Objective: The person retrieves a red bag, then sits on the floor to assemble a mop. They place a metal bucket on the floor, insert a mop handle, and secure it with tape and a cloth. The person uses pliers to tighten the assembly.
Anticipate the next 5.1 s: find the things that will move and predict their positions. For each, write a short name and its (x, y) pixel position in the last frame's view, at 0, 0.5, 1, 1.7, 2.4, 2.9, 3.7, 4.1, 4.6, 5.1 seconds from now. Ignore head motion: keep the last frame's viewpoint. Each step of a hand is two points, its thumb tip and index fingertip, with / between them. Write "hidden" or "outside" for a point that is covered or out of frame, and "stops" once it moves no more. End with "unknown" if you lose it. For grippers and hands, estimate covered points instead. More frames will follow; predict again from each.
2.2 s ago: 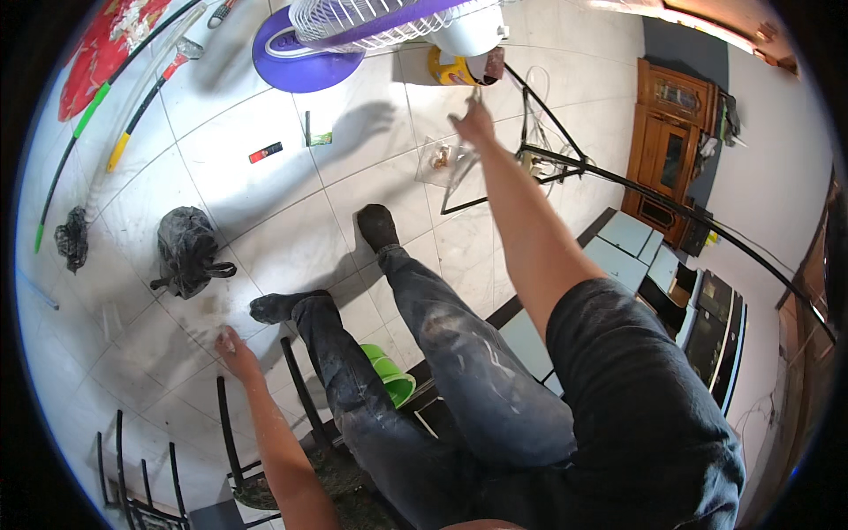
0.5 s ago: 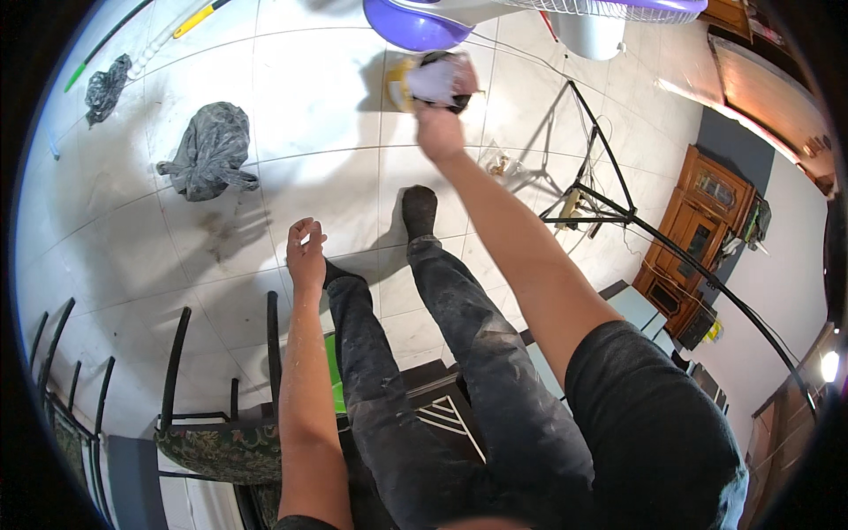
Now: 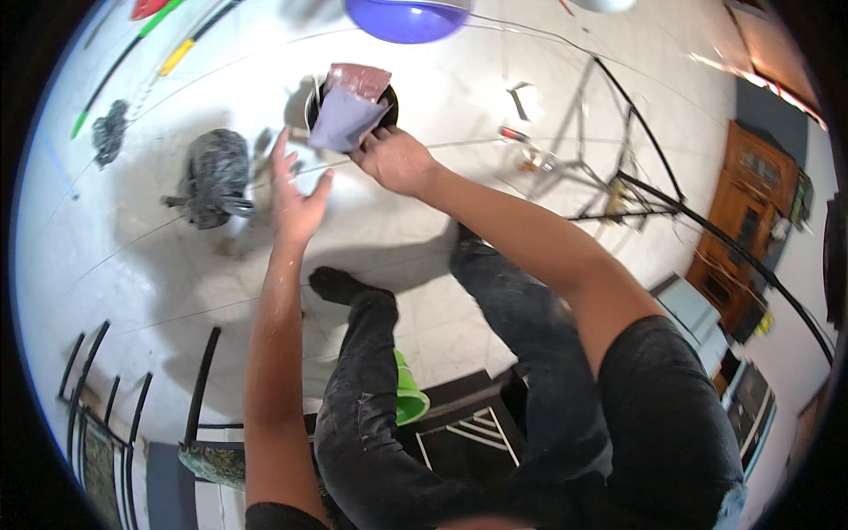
yellow metal can: (352, 109) (329, 118) (330, 122) (273, 88) (318, 107) (304, 97) (298, 98) (334, 97) (354, 109) (363, 121)
reddish-brown sandpaper sheets: (351, 106) (322, 94) (317, 68) (339, 101) (443, 132) stops
brown and grey folded sandpaper pieces: hidden hidden hidden hidden (324, 113) (301, 110) (312, 123) (490, 125) (497, 117) (497, 117)
left hand: (329, 172)/(290, 136) (306, 113)/(284, 85) (301, 104)/(241, 44) (314, 128)/(281, 101) (293, 103)/(276, 76) (306, 131)/(277, 117) (308, 135)/(273, 115) (319, 135)/(289, 102) (338, 152)/(318, 85) (351, 164)/(333, 103)
right hand: (372, 161)/(366, 149) (342, 101)/(316, 58) (318, 53)/(302, 30) (358, 91)/(332, 60) (486, 119)/(513, 90) (313, 109)/(312, 103) (313, 105)/(309, 101) (497, 130)/(501, 99) (403, 111)/(388, 63) (387, 101)/(392, 95)

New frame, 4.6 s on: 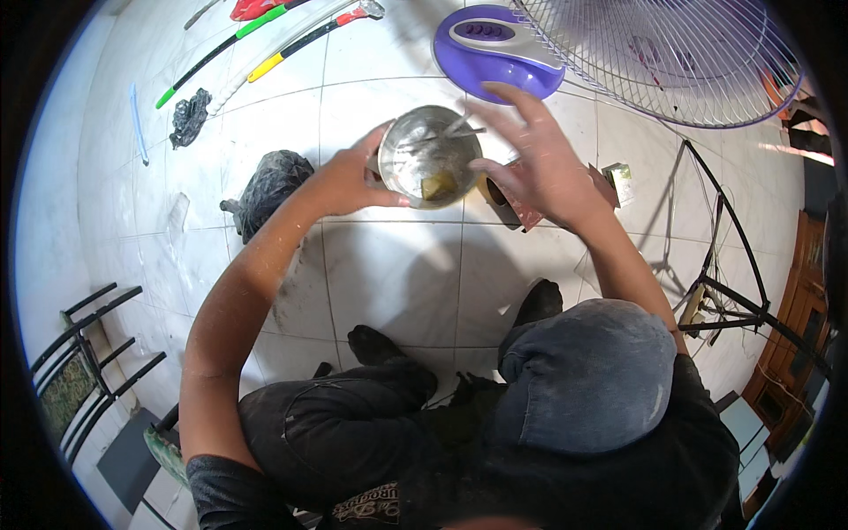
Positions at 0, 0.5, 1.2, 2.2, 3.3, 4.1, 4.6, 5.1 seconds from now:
yellow metal can: (429, 156) (438, 173) stops
short scraper with yellow handle: (307, 40) (307, 40) (324, 42) (364, 41) (341, 188) (408, 119) (422, 128) (439, 148)
red and black screwdriver: outside outside outside (361, 46) (351, 196) stops
left hand: (404, 202)/(397, 125) (417, 220)/(411, 148) (338, 46)/(331, 28) (366, 54)/(348, 58) (394, 202)/(388, 189) (359, 142)/(413, 38) (425, 118)/(410, 101) (438, 152)/(437, 130)
right hand: (483, 166)/(470, 103) (467, 155)/(475, 150) (557, 172)/(561, 152) (568, 186)/(576, 168) (570, 177)/(577, 150) (536, 193)/(544, 140) (491, 165)/(486, 155) (487, 197)/(492, 175)

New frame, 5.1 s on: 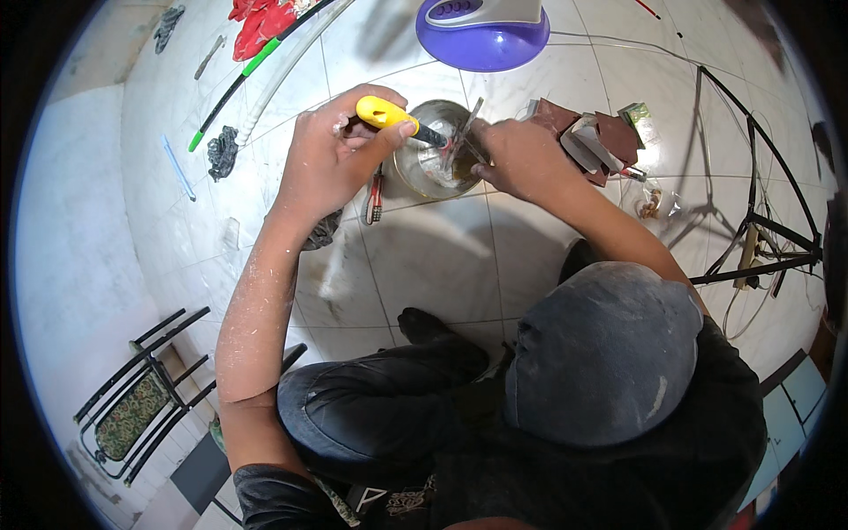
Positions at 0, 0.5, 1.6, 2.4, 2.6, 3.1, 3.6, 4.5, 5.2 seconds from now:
short scraper with yellow handle: (411, 127) (444, 121) (471, 172) stops
long green and black telescopic scraper: (262, 56) (262, 56) (262, 56) (296, 41) (293, 41) hidden hidden hidden hidden
left hand: (404, 130)/(401, 112) (441, 171)/(439, 97) (295, 81)/(267, 62) (307, 42)/(305, 34) (299, 41)/(297, 36) unknown
right hand: (486, 162)/(486, 140) (479, 118)/(489, 82) (615, 139)/(615, 117) (608, 164)/(608, 151) (611, 178)/(611, 167) (575, 129)/(575, 76) (74, 417)/(68, 365) (71, 269)/(75, 270) unknown

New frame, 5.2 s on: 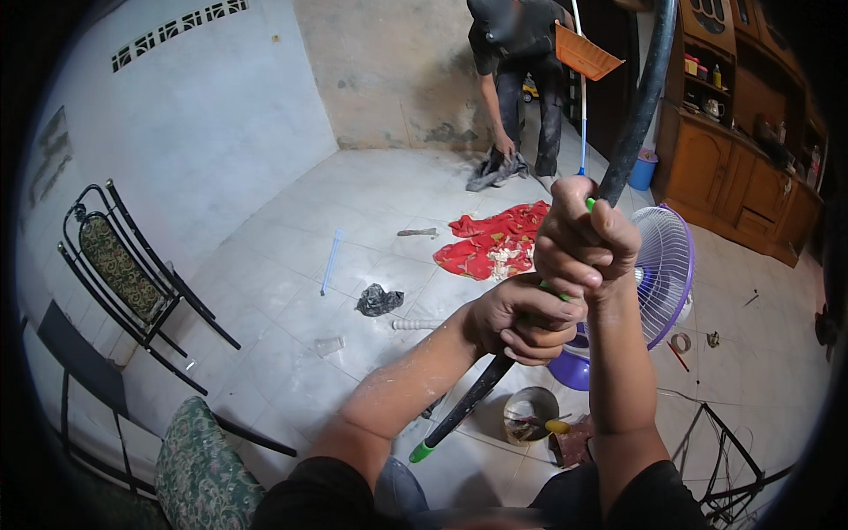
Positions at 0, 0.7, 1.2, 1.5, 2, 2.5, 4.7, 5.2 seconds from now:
long green and black telescopic scraper: (576, 245) (544, 194) (569, 212) (507, 244) (467, 208) (547, 304) (667, 293) (622, 398)
left hand: (568, 305)/(536, 320) (552, 239)/(543, 254) (564, 259)/(542, 272) (551, 234)/(525, 247) (405, 148)/(488, 193) (543, 310)/(556, 314) (490, 220)/(520, 237) (540, 399)/(529, 438)
right hand: (598, 197)/(592, 226) (562, 149)/(544, 142) (629, 133)/(611, 131) (631, 129)/(639, 100) (501, 189)/(492, 162) (598, 233)/(559, 240) (736, 364)/(737, 316) (711, 382)/(704, 368)

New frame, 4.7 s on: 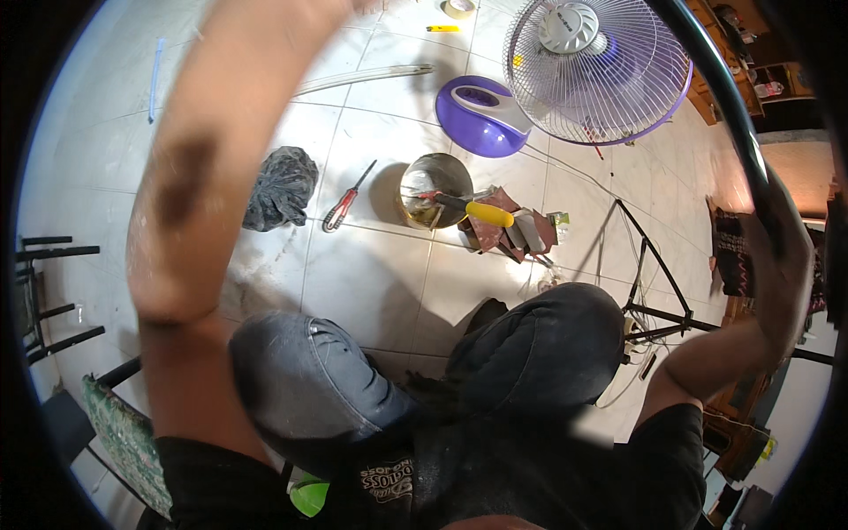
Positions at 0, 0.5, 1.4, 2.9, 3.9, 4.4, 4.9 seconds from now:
brown and grey folded sandpaper pieces: (533, 232) (533, 232) (533, 232) (533, 232) (580, 216) (572, 215) hidden
long green and black telescopic scraper: (722, 93) (602, 196) (567, 104) (510, 97) stops
red and black screwdriver: (344, 201) (344, 201) (358, 191) (417, 204) (441, 208) stops
small red and black pack: hidden (546, 260) (546, 260) (546, 260) (546, 260) (565, 253) (579, 256)
left hand: outside (471, 179)/(457, 234) (359, 212)/(346, 186) (423, 212)/(415, 202) (365, 190)/(368, 173) (382, 192)/(388, 173) (364, 145)/(351, 135)
right hand: (749, 224)/(759, 171) (763, 255)/(742, 220) (663, 72)/(643, 30) unknown

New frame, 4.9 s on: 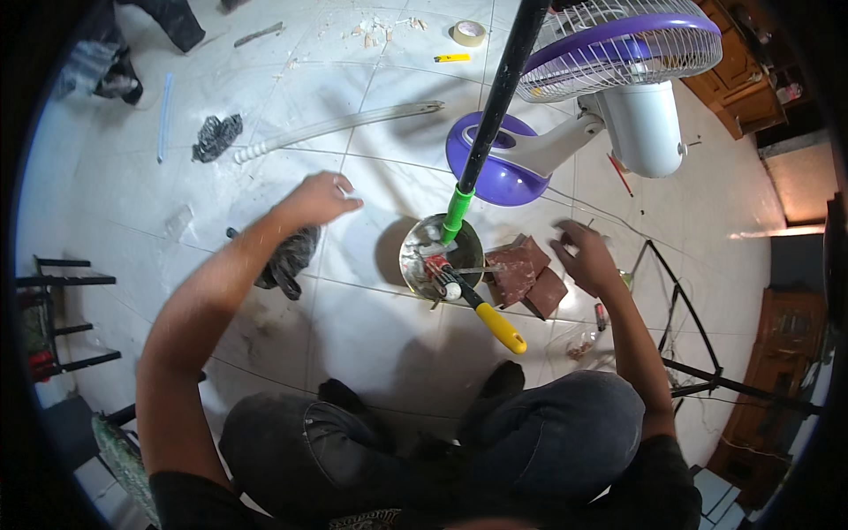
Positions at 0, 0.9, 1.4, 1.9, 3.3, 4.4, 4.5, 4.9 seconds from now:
yellow blade case: (452, 57) (452, 57) (444, 62) (455, 65) (538, 265) (529, 245) (528, 244) (512, 245)
yellow blade case cap: hidden (526, 99) hidden hidden (631, 163) (555, 120) (550, 121) (530, 137)
left hand: (357, 205)/(345, 192) (406, 202)/(354, 149) (409, 199)/(354, 148) (411, 199)/(359, 145) (488, 175)/(514, 202) (497, 191)/(526, 196) (498, 193)/(526, 195) (493, 196)/(517, 190)
right hand: (554, 243)/(556, 225) (521, 86)/(541, 87) (460, 70)/(452, 61) (461, 84)/(459, 72) (665, 115)/(605, 85) (584, 123)/(552, 92) (574, 127)/(550, 96) (554, 139)/(529, 120)

